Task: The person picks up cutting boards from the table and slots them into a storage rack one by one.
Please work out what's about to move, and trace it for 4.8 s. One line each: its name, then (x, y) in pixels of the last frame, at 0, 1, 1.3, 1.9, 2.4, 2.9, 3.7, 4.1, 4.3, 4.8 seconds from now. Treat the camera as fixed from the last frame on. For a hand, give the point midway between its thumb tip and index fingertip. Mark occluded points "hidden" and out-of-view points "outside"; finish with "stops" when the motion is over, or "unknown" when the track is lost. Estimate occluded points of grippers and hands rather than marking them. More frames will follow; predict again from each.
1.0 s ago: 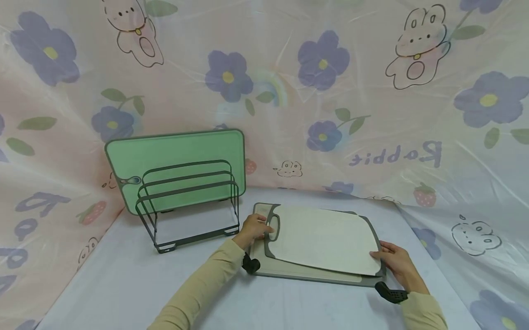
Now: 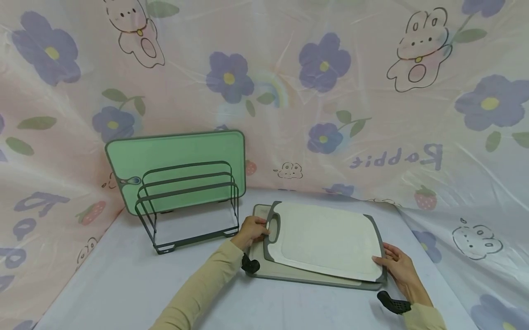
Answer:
white cutting board with dark gray corners: (324, 240) (325, 237) (326, 233) (330, 229) (333, 222) (335, 216) (343, 199) (342, 192) (342, 188) (339, 179)
left hand: (271, 229) (270, 222) (270, 219) (271, 213) (272, 207) (273, 202) (275, 186) (273, 178) (272, 174) (268, 166)
right hand: (381, 252) (386, 245) (389, 241) (395, 237) (401, 232) (404, 225) (412, 212) (411, 205) (410, 201) (406, 191)

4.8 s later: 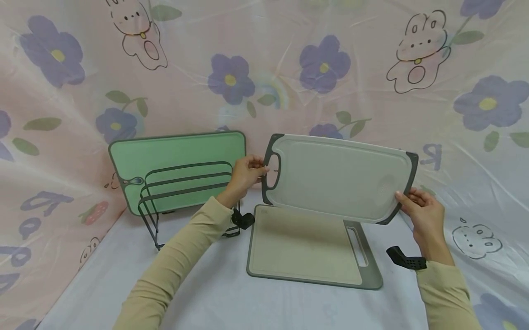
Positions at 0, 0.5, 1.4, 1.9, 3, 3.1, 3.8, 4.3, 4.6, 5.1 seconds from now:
white cutting board with dark gray corners: (339, 179) (333, 169) (313, 157) (301, 153) (270, 147) (267, 147) (245, 148) (231, 149) (219, 151) (203, 155)
left hand: (269, 167) (263, 158) (245, 148) (235, 145) (206, 144) (203, 145) (180, 147) (165, 150) (154, 151) (134, 156)
right hand: (406, 191) (400, 182) (378, 167) (365, 160) (332, 152) (329, 152) (309, 150) (296, 151) (287, 151) (272, 153)

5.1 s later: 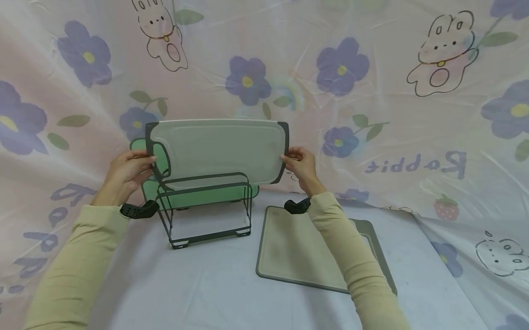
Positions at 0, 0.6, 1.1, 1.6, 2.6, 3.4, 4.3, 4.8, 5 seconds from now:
white cutting board with dark gray corners: (218, 154) (204, 161) (198, 169) (198, 175) (197, 184) stops
left hand: (154, 154) (139, 163) (132, 172) (134, 180) (134, 188) (138, 191) (134, 186) (138, 179) (144, 177)
right hand: (286, 154) (272, 158) (266, 164) (265, 171) (262, 179) (262, 182) (263, 179) (269, 175) (271, 174)

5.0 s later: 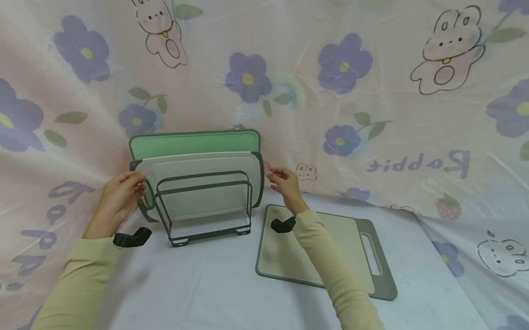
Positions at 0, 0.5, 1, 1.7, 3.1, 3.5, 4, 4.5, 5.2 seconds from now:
left hand: (144, 175) (162, 167) (179, 160) (216, 156) (283, 188) (286, 197) (284, 210) (283, 219) (275, 226)
right hand: (271, 172) (278, 169) (288, 169) (309, 171) (371, 194) (383, 205) (388, 220) (389, 233) (389, 247)

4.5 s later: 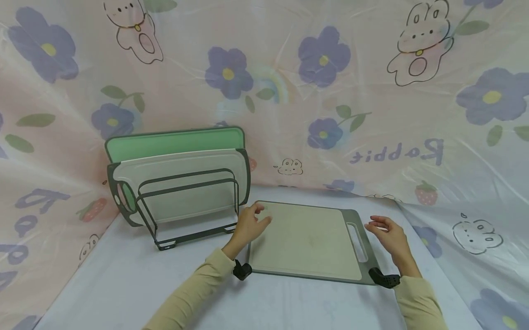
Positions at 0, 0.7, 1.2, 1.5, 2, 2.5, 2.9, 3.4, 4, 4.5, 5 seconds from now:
beige cutting board with gray-green handle: (313, 241) (313, 241) (313, 241) (313, 241) (313, 241) (314, 239) (314, 238) (315, 237) (318, 236) (320, 235) (321, 231)
left hand: (271, 214) (263, 222) (262, 224) (262, 225) (262, 225) (262, 225) (259, 223) (258, 223) (260, 221) (262, 219) (263, 214)
right hand: (372, 221) (373, 235) (372, 240) (371, 243) (371, 244) (371, 243) (373, 244) (375, 242) (378, 239) (382, 238) (384, 234)

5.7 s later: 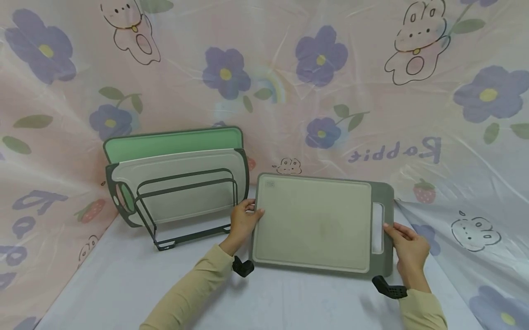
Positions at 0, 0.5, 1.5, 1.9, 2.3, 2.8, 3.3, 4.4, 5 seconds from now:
beige cutting board with gray-green handle: (323, 224) (326, 217) (333, 193) (331, 186) (328, 175) (324, 167) (314, 162) (289, 160) (269, 162)
left hand: (263, 207) (263, 201) (265, 179) (262, 171) (256, 160) (251, 157) (243, 155) (222, 155) (203, 158)
right hand: (392, 225) (398, 218) (409, 201) (408, 195) (403, 185) (394, 176) (383, 169) (357, 162) (338, 161)

